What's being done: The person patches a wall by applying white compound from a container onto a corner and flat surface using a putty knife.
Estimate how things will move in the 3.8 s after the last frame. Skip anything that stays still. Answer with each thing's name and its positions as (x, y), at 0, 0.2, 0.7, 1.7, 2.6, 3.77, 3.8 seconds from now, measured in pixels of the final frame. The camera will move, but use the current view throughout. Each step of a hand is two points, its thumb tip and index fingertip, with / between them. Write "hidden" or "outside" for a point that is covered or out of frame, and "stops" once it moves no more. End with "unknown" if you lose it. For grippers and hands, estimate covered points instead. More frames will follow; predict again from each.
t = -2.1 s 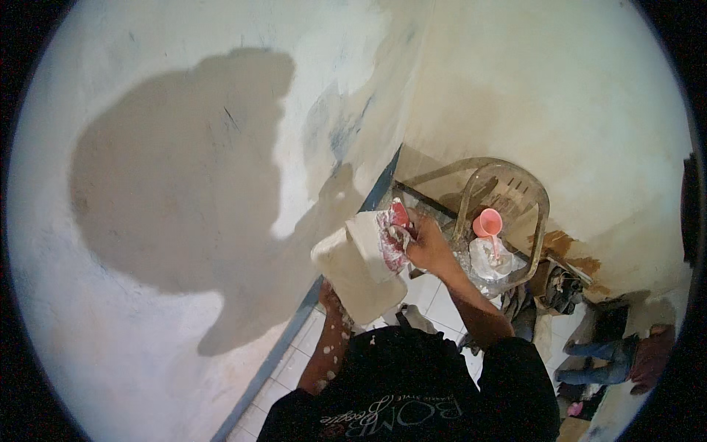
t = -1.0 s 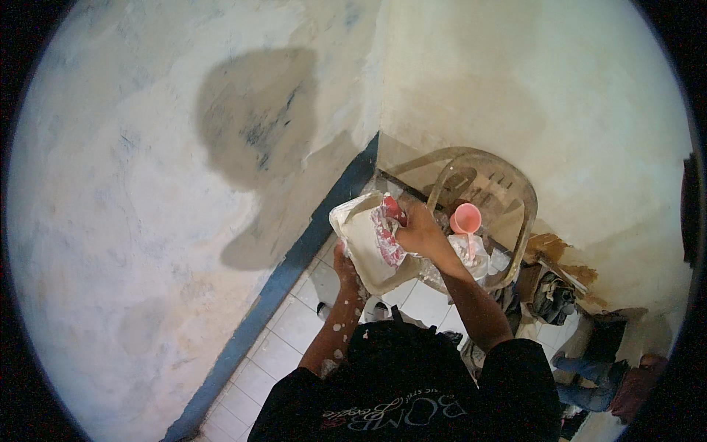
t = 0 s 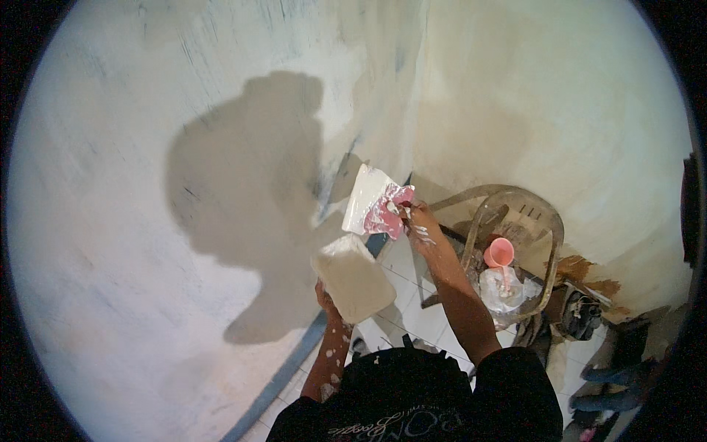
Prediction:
red putty knife: (377, 203) (366, 167) (331, 215) (370, 168) (335, 185) (369, 173) (370, 165)
rectangular tub of white compound: (352, 278) (334, 292) (308, 314) (316, 323) (332, 357) (288, 364) (289, 364)
left hand: (319, 280)/(338, 262) (300, 288)/(320, 270) (277, 311)/(295, 294) (293, 325)/(302, 303) (302, 372)/(311, 340) (258, 374)/(277, 341) (258, 375)/(277, 342)
right hand: (402, 206)/(395, 204) (375, 178)/(371, 174) (331, 237)/(335, 219) (374, 192)/(376, 176) (337, 192)/(339, 178) (360, 194)/(365, 177) (360, 188)/(365, 171)

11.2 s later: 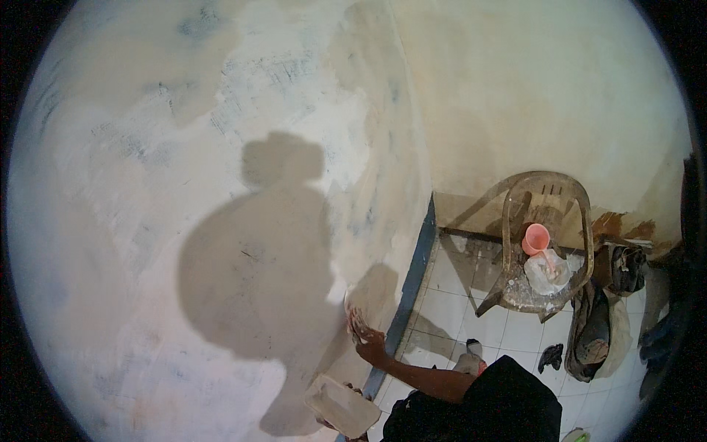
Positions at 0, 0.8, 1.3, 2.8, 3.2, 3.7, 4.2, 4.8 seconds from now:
red putty knife: (353, 320) (342, 305) (388, 232) (329, 317) (390, 229) (334, 331) (360, 305) (396, 207)
rectangular tub of white compound: (341, 406) (343, 402) (343, 403) (345, 401) (348, 401) (345, 403) (355, 399) (372, 405)
left hand: (313, 414)/(330, 384) (315, 414)/(335, 382) (314, 417)/(334, 384) (323, 410)/(342, 384) (322, 412)/(343, 383) (325, 407)/(342, 383) (332, 402)/(349, 378) (346, 415)/(359, 387)
right hand: (362, 333)/(362, 319) (344, 328)/(344, 318) (382, 267)/(386, 249) (343, 344)/(333, 327) (383, 259)/(388, 239) (343, 345)/(338, 330) (377, 326)/(370, 311) (396, 226)/(397, 205)

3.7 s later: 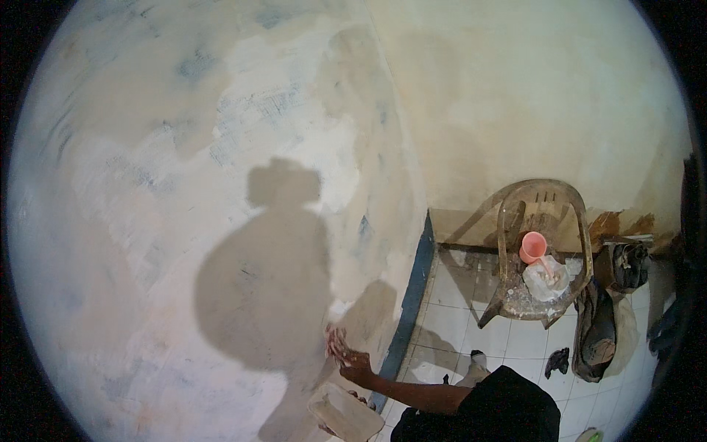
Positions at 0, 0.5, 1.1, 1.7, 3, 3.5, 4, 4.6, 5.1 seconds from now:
red putty knife: (335, 344) (359, 318) (392, 221) (344, 342) (376, 214) (385, 309) (339, 269) (395, 228) (353, 333)
rectangular tub of white compound: (346, 413) (356, 409) (374, 416) (377, 412) (371, 419) (366, 407) (367, 423) (367, 421) (365, 417)
left hand: (325, 417)/(343, 394) (333, 413)/(350, 389) (347, 425)/(360, 398) (348, 426)/(362, 395) (339, 435)/(356, 402) (336, 428)/(354, 391) (341, 433)/(353, 402) (338, 436)/(354, 402) (335, 439)/(349, 404)
right hand: (344, 358)/(338, 342) (377, 338)/(370, 323) (393, 239)/(393, 219) (358, 358)/(348, 341) (376, 242)/(376, 220) (381, 310)/(379, 296) (345, 299)/(342, 283) (398, 249)/(398, 228) (359, 353)/(352, 340)

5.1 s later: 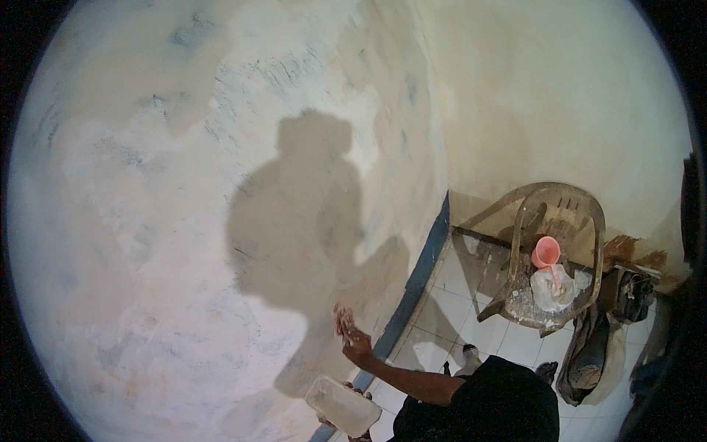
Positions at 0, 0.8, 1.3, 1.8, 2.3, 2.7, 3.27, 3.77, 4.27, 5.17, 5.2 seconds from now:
red putty knife: (342, 319) (340, 299) (347, 314) (370, 220) (389, 243) (347, 282) (383, 197) (389, 245) (348, 309) (368, 296) (375, 286)
rectangular tub of white compound: (342, 406) (333, 415) (329, 408) (328, 406) (335, 395) (344, 401) (348, 401) (347, 396) (346, 398) (339, 401) (338, 401)
left hand: (310, 424)/(329, 391) (306, 423)/(325, 394) (301, 415)/(322, 386) (306, 411)/(319, 385) (310, 398)/(332, 379) (316, 400)/(337, 379) (319, 402)/(341, 377) (317, 407)/(339, 379) (319, 406)/(335, 379) (306, 411)/(335, 380) (305, 412)/(334, 381)
right hand: (346, 340)/(340, 326) (343, 320)/(340, 298) (365, 326)/(358, 317) (369, 250)/(369, 229) (384, 264)/(390, 239) (356, 305)/(348, 285) (384, 219)/(388, 196) (386, 260)/(387, 241) (355, 319)/(350, 303) (372, 312)/(369, 296) (375, 302)/(374, 285)

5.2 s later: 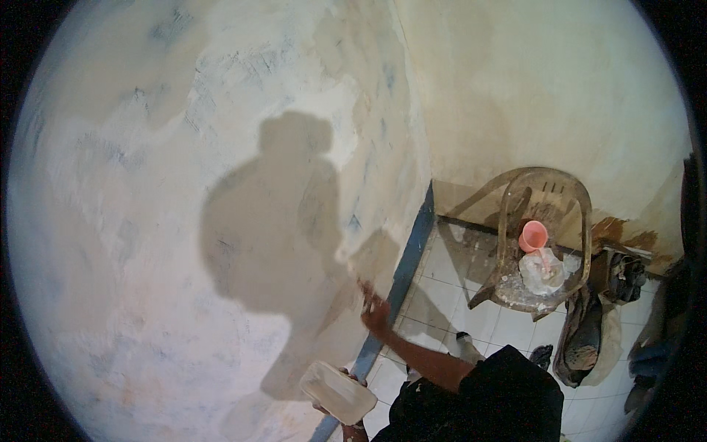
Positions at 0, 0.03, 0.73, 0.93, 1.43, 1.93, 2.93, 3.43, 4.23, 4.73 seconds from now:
red putty knife: (361, 285) (368, 274) (346, 299) (362, 288) (386, 225) (350, 315) (377, 257) (330, 326) (350, 295) (352, 252)
right hand: (366, 301)/(362, 284) (368, 291)/(366, 274) (351, 317)/(348, 296) (371, 304)/(366, 294) (383, 241)/(385, 224) (356, 319)/(352, 309) (382, 271)/(382, 256) (346, 332)/(338, 316) (356, 304)/(350, 287) (354, 275)/(352, 259)

